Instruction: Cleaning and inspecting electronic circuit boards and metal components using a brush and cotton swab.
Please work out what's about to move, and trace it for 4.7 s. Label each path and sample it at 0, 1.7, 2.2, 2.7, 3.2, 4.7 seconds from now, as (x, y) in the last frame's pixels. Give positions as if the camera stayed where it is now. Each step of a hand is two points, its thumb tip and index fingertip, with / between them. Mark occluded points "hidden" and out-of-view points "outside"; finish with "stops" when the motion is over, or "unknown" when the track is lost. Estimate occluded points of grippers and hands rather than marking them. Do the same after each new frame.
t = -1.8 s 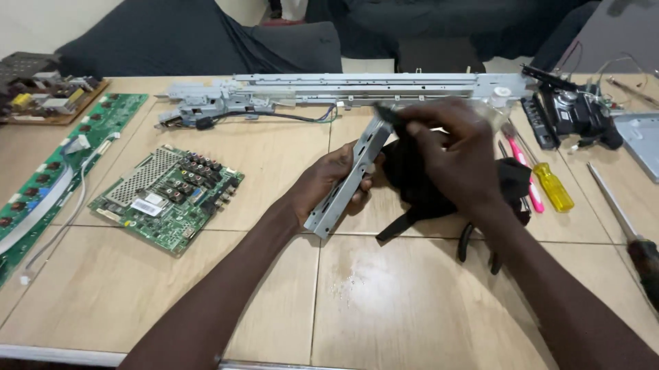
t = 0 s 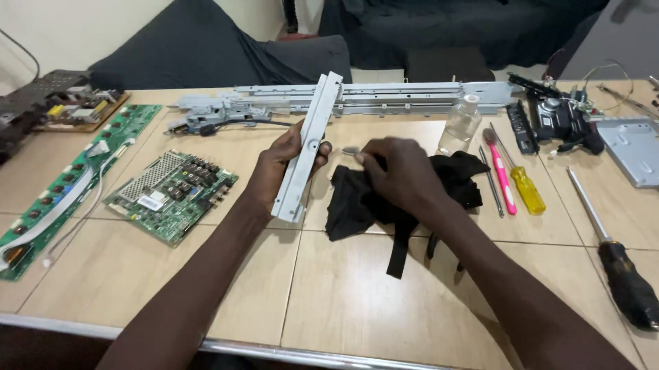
short slotted metal bracket: (308, 147) (320, 155) (322, 161) (328, 168) (322, 170) (319, 169)
green and white toothbrush: (376, 158) (390, 162) (383, 158) (370, 149) (388, 136) (404, 120)
left hand: (301, 132)/(320, 119) (315, 134)/(331, 125) (316, 142)/(328, 137) (332, 163)/(340, 140) (329, 167)/(345, 141) (323, 168)/(345, 138)
right hand: (359, 156)/(359, 161) (581, 218)/(584, 149) (395, 168)/(392, 155) (362, 157)/(354, 141) (385, 138)/(371, 134) (400, 128)/(394, 119)

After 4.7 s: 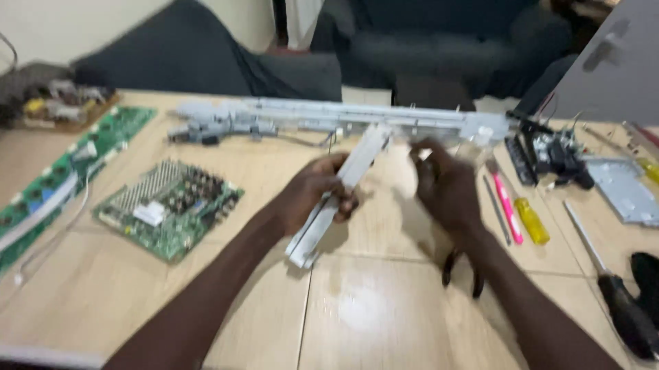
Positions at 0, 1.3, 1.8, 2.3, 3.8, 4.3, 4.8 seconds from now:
short slotted metal bracket: (339, 195) (337, 190) (337, 189) (349, 200) (334, 178) (328, 169) (345, 180)
green and white toothbrush: (424, 152) (518, 122) (524, 118) (435, 156) (357, 218) (366, 226) (374, 202)
left hand: (345, 195)/(366, 166) (343, 187)/(372, 164) (336, 179)/(371, 163) (322, 141)/(387, 177) (341, 156)/(348, 136) (326, 145)/(342, 137) (342, 154)/(362, 146)
right hand: (420, 159)/(415, 150) (516, 129)/(512, 121) (511, 113)/(523, 119) (423, 159)/(429, 155) (339, 222)/(344, 220) (360, 233)/(356, 226) (365, 204)/(371, 202)

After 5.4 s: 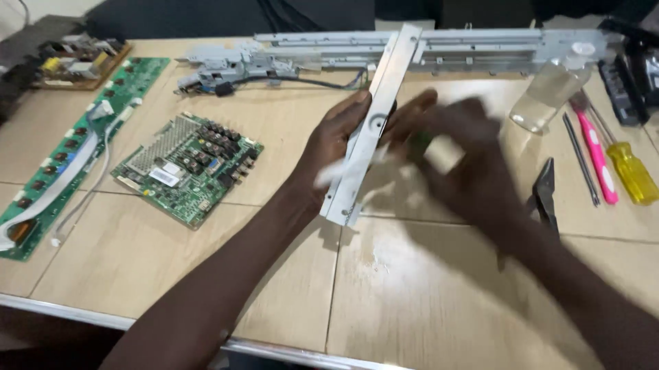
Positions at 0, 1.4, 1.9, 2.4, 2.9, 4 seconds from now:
short slotted metal bracket: (373, 125) (365, 127) (374, 153) (363, 147) (379, 169) (347, 133)
green and white toothbrush: (399, 148) (486, 84) (469, 117) (454, 146) (500, 117) (431, 170)
left hand: (366, 100)/(383, 97) (359, 95)/(384, 88) (365, 96)/(395, 112) (323, 84)/(390, 105) (389, 143)/(412, 122) (343, 104)/(348, 100)
right hand: (395, 147)/(392, 143) (462, 78)/(478, 81) (435, 110)/(443, 114) (419, 146)/(419, 142) (461, 113)/(464, 113) (398, 154)/(398, 141)

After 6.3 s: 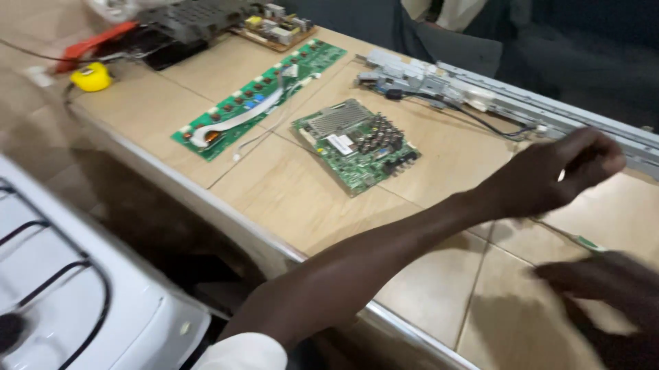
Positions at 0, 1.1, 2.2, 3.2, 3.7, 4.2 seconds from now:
long black perforated panel: (191, 21) (220, 7) (236, 31) (210, 28) (208, 45) (211, 52)
left hand: (613, 165)/(612, 160) (182, 15)/(159, 8) (175, 51)/(174, 55) (149, 65)/(148, 61) (150, 84)/(144, 76) (160, 116)/(146, 97)

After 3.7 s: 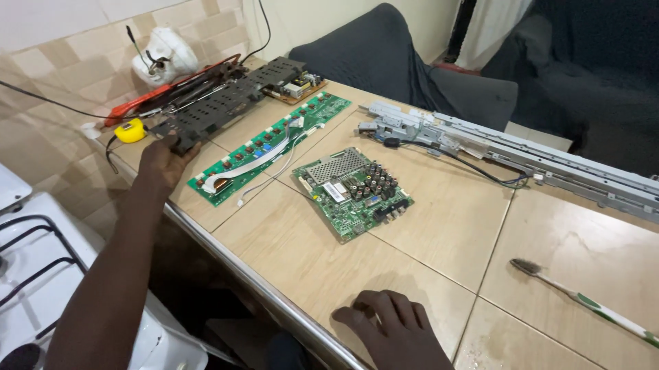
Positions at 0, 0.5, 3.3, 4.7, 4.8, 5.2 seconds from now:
left hand: (176, 137)/(172, 131) (185, 163)/(175, 146) (175, 152)/(175, 145) (255, 144)/(250, 149) (263, 160)/(258, 158) (259, 159)/(255, 160)
right hand: outside/(336, 313) outside/(340, 319) outside/(341, 318) outside/(338, 324) stops

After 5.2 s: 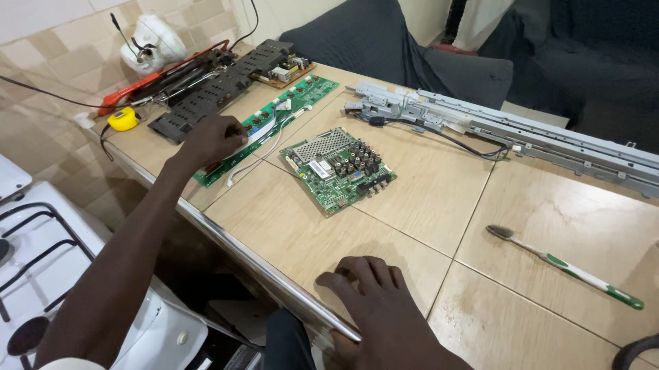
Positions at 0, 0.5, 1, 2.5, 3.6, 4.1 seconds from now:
white ribbon cable: (250, 137) (236, 119) (220, 118) (225, 123) stops
green main circuit board with metal shield: (338, 171) (338, 171) (338, 171) (338, 171) (399, 202) (465, 226)
left hand: (247, 139)/(244, 140) (231, 120)/(231, 124) (214, 118)/(217, 123) (233, 106)/(196, 69) (352, 138)/(356, 159) (412, 166)/(416, 185)
right hand: (339, 344)/(319, 287) (343, 344)/(319, 286) (342, 340)/(320, 284) (328, 326)/(322, 278) (474, 228)/(468, 224) (579, 251)/(571, 245)

